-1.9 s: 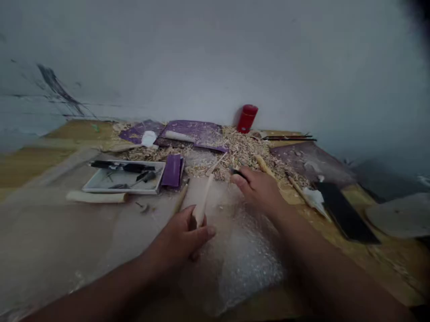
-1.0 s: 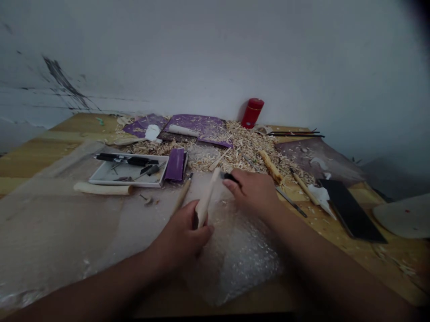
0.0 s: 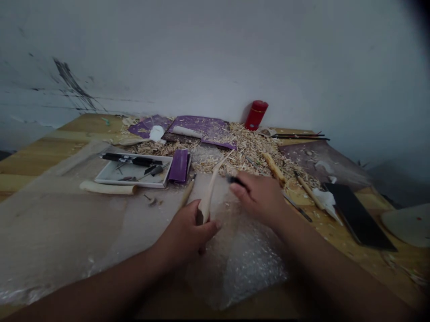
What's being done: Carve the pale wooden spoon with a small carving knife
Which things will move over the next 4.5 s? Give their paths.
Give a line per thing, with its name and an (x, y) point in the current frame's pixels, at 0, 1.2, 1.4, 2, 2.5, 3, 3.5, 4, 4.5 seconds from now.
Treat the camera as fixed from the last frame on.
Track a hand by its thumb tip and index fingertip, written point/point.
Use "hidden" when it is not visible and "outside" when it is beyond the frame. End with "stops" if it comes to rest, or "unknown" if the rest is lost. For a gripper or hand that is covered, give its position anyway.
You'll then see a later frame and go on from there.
pale wooden spoon: (207, 199) (205, 199) (211, 204) (202, 199) (205, 200) (200, 198) (215, 209) (204, 199) (206, 200)
black and yellow carving knife: (236, 181) (218, 203) (233, 177) (215, 209) (239, 178) (214, 209) (258, 160) (222, 197) (227, 184)
left hand: (221, 223)/(210, 222) (215, 222)/(209, 221) (221, 235)/(215, 231) (214, 222)/(213, 220) (212, 229)/(210, 228) (210, 229)/(207, 234) (219, 246)/(217, 239) (215, 218)/(208, 222) (212, 221)/(209, 225)
right hand: (231, 185)/(238, 188) (212, 210)/(221, 205) (231, 178)/(238, 178) (210, 217)/(219, 215) (236, 181)/(240, 187) (209, 215)/(219, 209) (251, 163)/(252, 170) (218, 204)/(226, 201) (219, 190)/(228, 187)

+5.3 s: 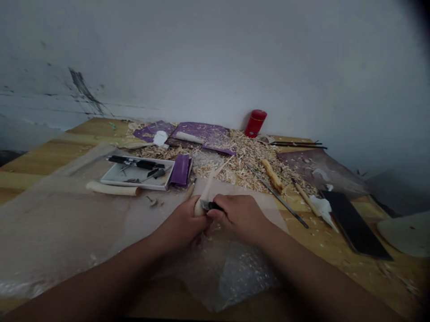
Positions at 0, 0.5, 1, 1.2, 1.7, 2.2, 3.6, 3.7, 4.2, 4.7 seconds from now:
pale wooden spoon: (203, 198) (210, 209) (205, 202) (209, 208) (204, 201) (206, 203) (204, 203) (206, 205) (205, 202) (205, 201)
black and yellow carving knife: (214, 207) (256, 168) (215, 212) (232, 183) (218, 211) (215, 220) (215, 211) (223, 198) (217, 212) (215, 221)
left hand: (213, 217)/(213, 213) (214, 234)/(216, 227) (209, 230)/(216, 218) (213, 236)/(214, 229) (217, 228)/(215, 217) (213, 234)/(217, 215) (210, 240)/(213, 223) (212, 241)/(209, 227) (219, 233)/(217, 222) (211, 234)/(216, 220)
right hand: (211, 212)/(218, 210) (248, 172)/(252, 177) (208, 222)/(218, 216) (226, 191)/(233, 193) (215, 220)/(222, 217) (209, 231)/(218, 228) (210, 219)/(219, 213) (216, 206)/(226, 203) (212, 220)/(220, 219) (209, 231)/(219, 222)

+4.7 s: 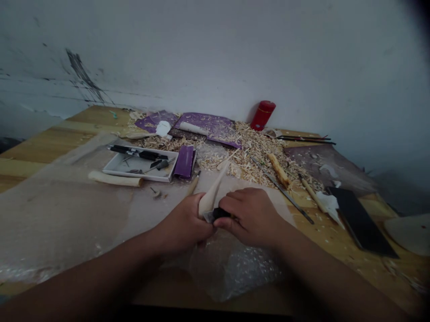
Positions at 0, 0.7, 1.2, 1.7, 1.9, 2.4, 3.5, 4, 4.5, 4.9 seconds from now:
pale wooden spoon: (210, 194) (216, 197) (212, 193) (212, 195) (217, 198) (210, 193) (212, 204) (207, 203) (212, 204) (208, 201)
black and yellow carving knife: (221, 214) (232, 192) (223, 212) (223, 212) (241, 190) (221, 208) (225, 200) (221, 200) (260, 166) (223, 196)
left hand: (216, 227)/(222, 213) (224, 230)/(223, 218) (219, 225)/(223, 205) (217, 235)/(220, 221) (222, 238)/(217, 230) (221, 224)/(222, 202) (220, 229)/(218, 220) (211, 220)/(216, 212) (217, 228)/(215, 224) (217, 213)/(216, 208)
right hand: (215, 224)/(224, 215) (225, 200)/(236, 198) (218, 221)/(226, 217) (219, 218)/(228, 209) (236, 198)/(242, 192) (216, 218)/(225, 212) (221, 208)/(230, 203) (216, 211)/(226, 206) (255, 166)/(260, 174) (219, 202)/(229, 200)

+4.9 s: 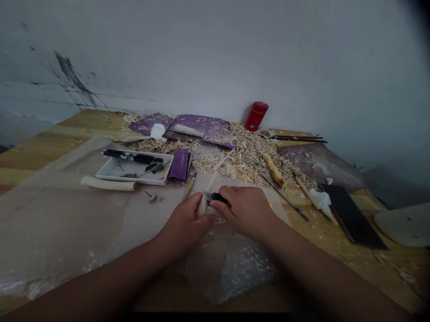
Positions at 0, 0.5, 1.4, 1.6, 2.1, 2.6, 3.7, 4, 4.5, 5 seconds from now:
pale wooden spoon: (204, 202) (209, 209) (203, 199) (206, 211) (201, 203) (204, 199) (201, 196) (201, 197) (207, 208) (202, 202)
black and yellow carving knife: (218, 197) (251, 161) (219, 192) (256, 157) (216, 200) (231, 185) (212, 213) (212, 208) (243, 166) (212, 212)
left hand: (212, 214)/(212, 210) (208, 221)/(209, 220) (203, 229)/(204, 215) (204, 241)/(205, 227) (203, 240)/(207, 216) (204, 243)/(206, 214) (202, 236)/(211, 208) (202, 225)/(208, 205) (200, 243)/(204, 224) (202, 242)/(211, 212)
right hand: (215, 203)/(225, 201) (243, 169)/(250, 174) (212, 199)/(223, 195) (248, 165)/(254, 170) (209, 208)/(219, 203) (228, 190)/(234, 193) (207, 221)/(216, 217) (207, 216)/(218, 210) (237, 172)/(244, 176) (206, 219)/(213, 214)

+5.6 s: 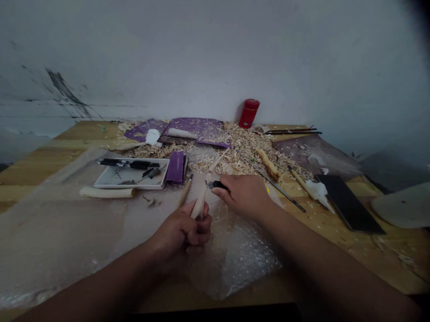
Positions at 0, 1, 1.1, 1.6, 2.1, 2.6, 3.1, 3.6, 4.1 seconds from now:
pale wooden spoon: (200, 203) (205, 201) (206, 202) (205, 193) (209, 195) (210, 188) (216, 171) (198, 167) (175, 166)
black and yellow carving knife: (219, 185) (218, 193) (221, 184) (232, 185) (260, 187) stops
left hand: (196, 250)/(202, 220) (215, 220)/(212, 219) (220, 232)/(216, 231) (212, 209)/(217, 210) (208, 198)/(212, 204) (141, 168)/(141, 169) (193, 206)/(194, 210) (202, 171)/(207, 171) (178, 174)/(183, 175)
right hand: (218, 184)/(226, 182) (212, 201)/(222, 196) (223, 183)/(231, 183) (227, 190)/(232, 186) (227, 196)/(217, 187) (226, 193)/(226, 190) (231, 182)/(233, 183) (217, 199)/(212, 187) (223, 190)/(225, 194)

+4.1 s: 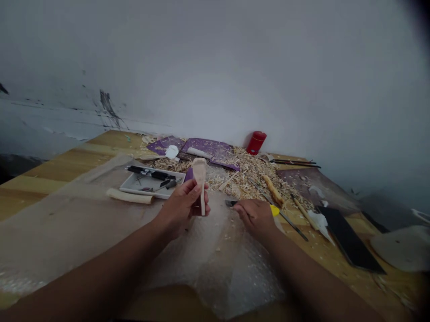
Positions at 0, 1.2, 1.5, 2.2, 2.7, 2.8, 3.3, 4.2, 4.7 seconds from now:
pale wooden spoon: (201, 182) (229, 208) (234, 212) (237, 209) (234, 219) (232, 220) (227, 211) (210, 197) (216, 201)
black and yellow carving knife: (271, 210) (271, 210) (271, 210) (271, 210) (271, 210) (271, 210) (235, 204) (234, 207) (229, 213)
left hand: (204, 188)/(206, 190) (219, 213)/(216, 222) (214, 206)/(214, 210) (213, 207)/(211, 208) (221, 230)/(219, 227) (218, 232)/(220, 233) (223, 228)/(222, 232) (213, 207)/(216, 213) (217, 213)/(219, 220)
right hand: (236, 208)/(236, 212) (237, 197)/(236, 214) (241, 199)/(243, 213) (243, 195)/(245, 207) (236, 208)/(230, 213) (236, 210)/(230, 217) (240, 221)/(236, 213) (234, 215)/(227, 201) (227, 223)/(224, 213)

